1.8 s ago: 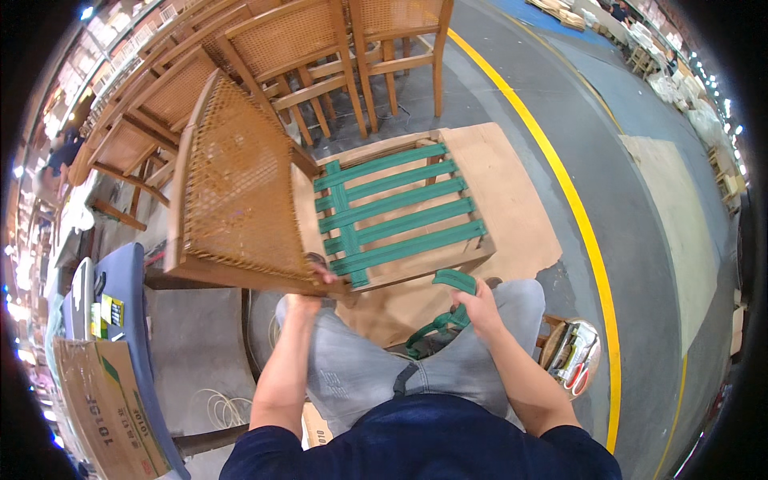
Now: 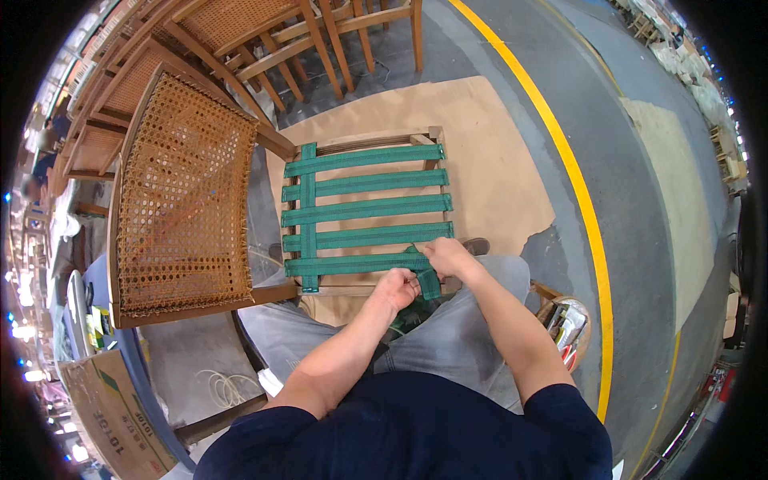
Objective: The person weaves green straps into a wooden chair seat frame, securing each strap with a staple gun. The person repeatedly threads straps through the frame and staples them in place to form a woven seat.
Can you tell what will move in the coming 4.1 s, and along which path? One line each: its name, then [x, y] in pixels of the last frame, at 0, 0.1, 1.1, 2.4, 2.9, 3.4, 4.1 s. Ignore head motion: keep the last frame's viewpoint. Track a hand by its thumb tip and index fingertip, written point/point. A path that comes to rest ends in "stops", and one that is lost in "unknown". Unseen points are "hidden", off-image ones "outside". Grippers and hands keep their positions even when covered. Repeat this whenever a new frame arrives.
long green webbing strap: [424, 274] [425, 274] [416, 237] [422, 202] [413, 202] [414, 205] [407, 211]
left hand: [414, 273]/[415, 266] [418, 273]/[419, 265] [401, 213]/[399, 214] [408, 163]/[409, 164] [400, 140]/[402, 147] [403, 143]/[400, 140] [400, 157]/[394, 136]
right hand: [426, 251]/[429, 251] [423, 253]/[427, 256] [410, 198]/[418, 203] [422, 141]/[425, 140] [414, 142]/[413, 139] [413, 142]/[412, 139] [479, 162]/[480, 157]

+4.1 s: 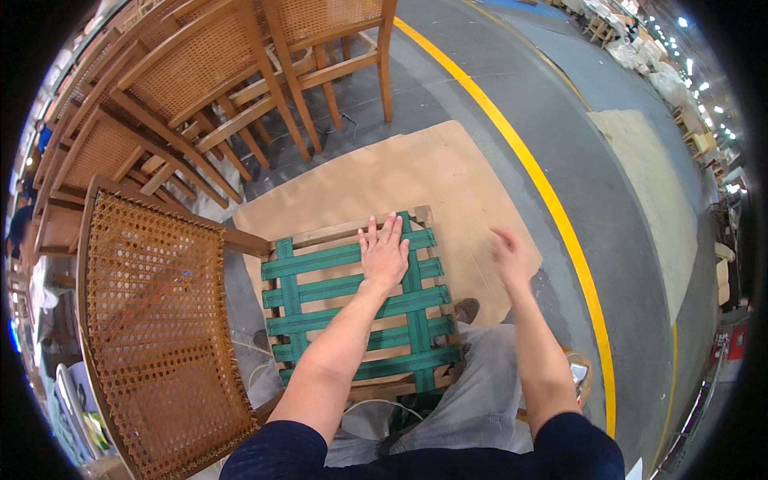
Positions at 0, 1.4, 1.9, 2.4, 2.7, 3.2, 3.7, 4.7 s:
long green webbing strap: [414, 300] [425, 313] [425, 312] [427, 313] [426, 312] [428, 313] [421, 311] [414, 348]
grey pneumatic staple gun: [576, 376] [476, 243] [432, 237] [428, 236] [421, 240] [434, 242] [557, 299] [557, 393]
left hand: [402, 241]/[393, 216] [413, 240]/[405, 213] [416, 242]/[406, 215] [411, 240]/[406, 221] [407, 241]/[406, 224] [407, 241]/[407, 226] [419, 327]/[425, 326] [385, 352]/[387, 354]
right hand: [489, 239]/[488, 231] [462, 218]/[467, 225] [411, 208]/[419, 219] [406, 212]/[413, 221] [403, 217]/[411, 228] [414, 218]/[421, 226] [553, 266]/[554, 268] [565, 389]/[571, 384]

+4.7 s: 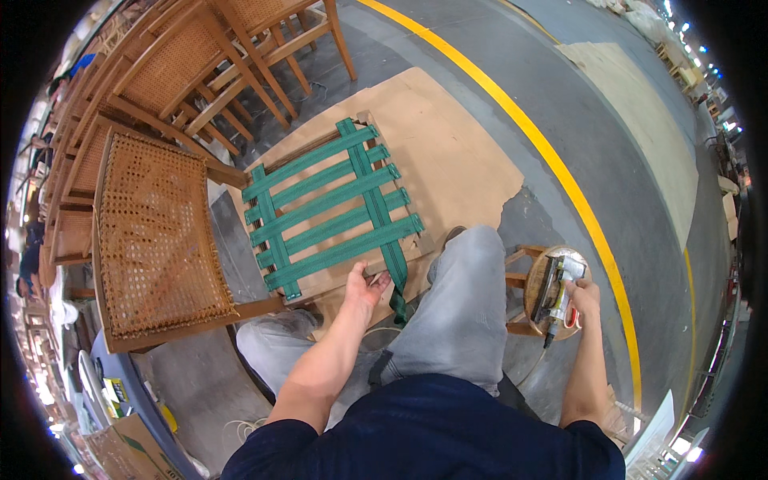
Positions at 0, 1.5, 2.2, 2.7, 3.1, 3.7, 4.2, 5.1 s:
long green webbing strap: [392, 254] [408, 289] [412, 286] [399, 272] [413, 266] [428, 261] [430, 260] [424, 279]
grey pneumatic staple gun: [559, 290] [566, 333] [566, 333] [566, 333] [582, 321] [424, 270] [414, 271] [429, 270]
left hand: [362, 257]/[370, 266] [393, 271]/[406, 266] [400, 260]/[413, 257] [393, 243]/[406, 244] [404, 243]/[417, 242] [408, 242]/[421, 241] [409, 245]/[423, 245] [432, 293]/[440, 291]
right hand: [565, 283]/[572, 280] [393, 280]/[401, 281] [419, 319]/[421, 307] [572, 340]/[577, 340] [579, 316]/[591, 299] [423, 273]/[429, 273] [417, 276]/[425, 276] [444, 264]/[450, 269]

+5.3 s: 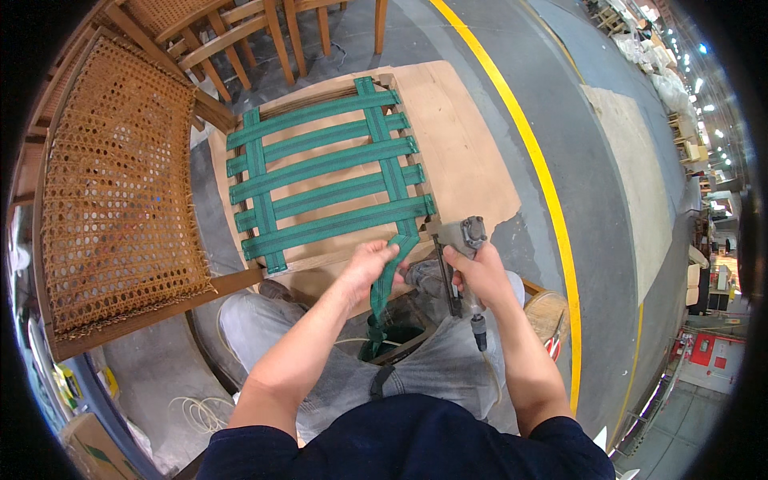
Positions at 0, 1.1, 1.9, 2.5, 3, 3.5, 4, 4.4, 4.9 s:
long green webbing strap: [390, 270] [384, 258] [382, 272] [407, 283] [384, 272] [383, 275] [380, 264] [394, 213] [401, 311]
grey pneumatic staple gun: [461, 262] [423, 255] [563, 342] [549, 342] stops
red-handled scissors: [553, 343] [553, 343] [549, 347] [546, 349] [547, 299] [452, 247] [574, 323] [569, 351] [553, 406]
left hand: [396, 248]/[402, 253] [399, 207]/[407, 214] [393, 246]/[391, 231] [402, 261]/[408, 262] [393, 219]/[397, 225] [395, 230]/[400, 233] [365, 229]/[367, 227] [405, 197]/[385, 217] [351, 277]/[367, 309]
right hand: [445, 250]/[447, 253] [419, 253]/[422, 252] [554, 316]/[541, 319] [539, 355]/[554, 342] [532, 303]/[549, 281] [436, 252]/[432, 228] [559, 317]/[576, 308] [524, 331]/[537, 311] [377, 315]/[375, 312]

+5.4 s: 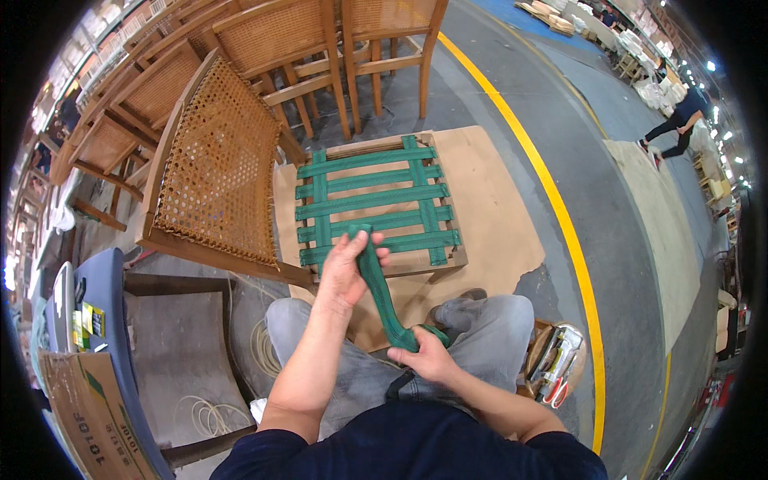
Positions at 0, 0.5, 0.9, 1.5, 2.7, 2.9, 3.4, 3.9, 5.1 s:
wooden chair with cane back and green webbing: [306, 210] [303, 213] [315, 247] stops
long green webbing strap: [380, 290] [382, 334] [395, 323] [411, 321] [396, 282] [405, 264] [393, 247] stops
left hand: [356, 233]/[364, 233] [376, 332]/[383, 314] [391, 315]/[395, 302] [403, 300]/[405, 296] [378, 248]/[380, 251] [386, 231]/[386, 236] [380, 221]/[385, 214] [371, 202]/[372, 202] [380, 183]/[379, 185]
right hand: [393, 342]/[400, 336] [393, 281]/[386, 268] [415, 320]/[407, 311] [394, 274]/[408, 287] [402, 231]/[403, 231] [402, 222]/[412, 228] [390, 203]/[390, 204] [385, 187]/[389, 189] [389, 185]/[387, 181]

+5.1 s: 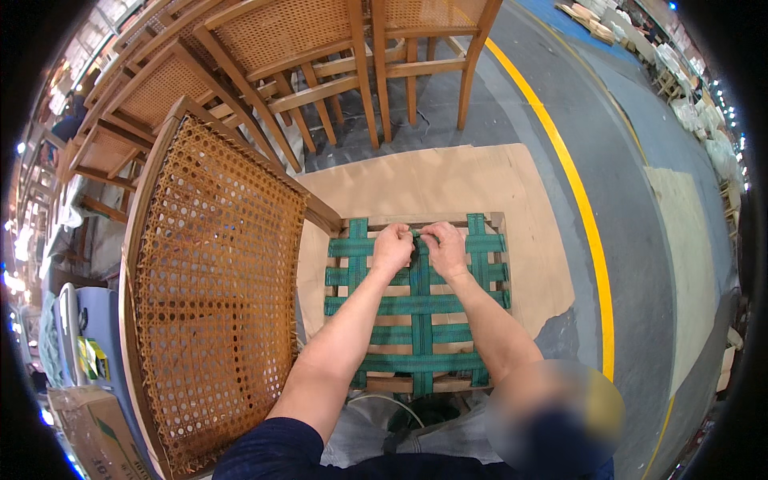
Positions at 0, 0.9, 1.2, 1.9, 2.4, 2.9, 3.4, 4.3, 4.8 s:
long green webbing strap: [420, 306] [413, 313] [421, 323] [419, 316] [423, 318] [424, 323] stops
grey pneumatic staple gun: [567, 428] [567, 428] [567, 428] [582, 422] [483, 253] [435, 241] [434, 240] [423, 244] [426, 245]
left hand: [411, 232]/[410, 234] [416, 242]/[410, 219] [418, 240]/[413, 216] [418, 239]/[413, 215] [423, 239]/[418, 216] [422, 240]/[418, 217] [414, 256]/[406, 246] [417, 258]/[413, 261] [416, 258]/[411, 260]
right hand: [422, 235]/[421, 230] [491, 238]/[494, 225] [583, 413]/[587, 414] [580, 422]/[597, 407] [482, 224]/[486, 229] [423, 215]/[428, 223] [422, 212]/[429, 217] [411, 219]/[417, 227] [413, 222]/[423, 227]

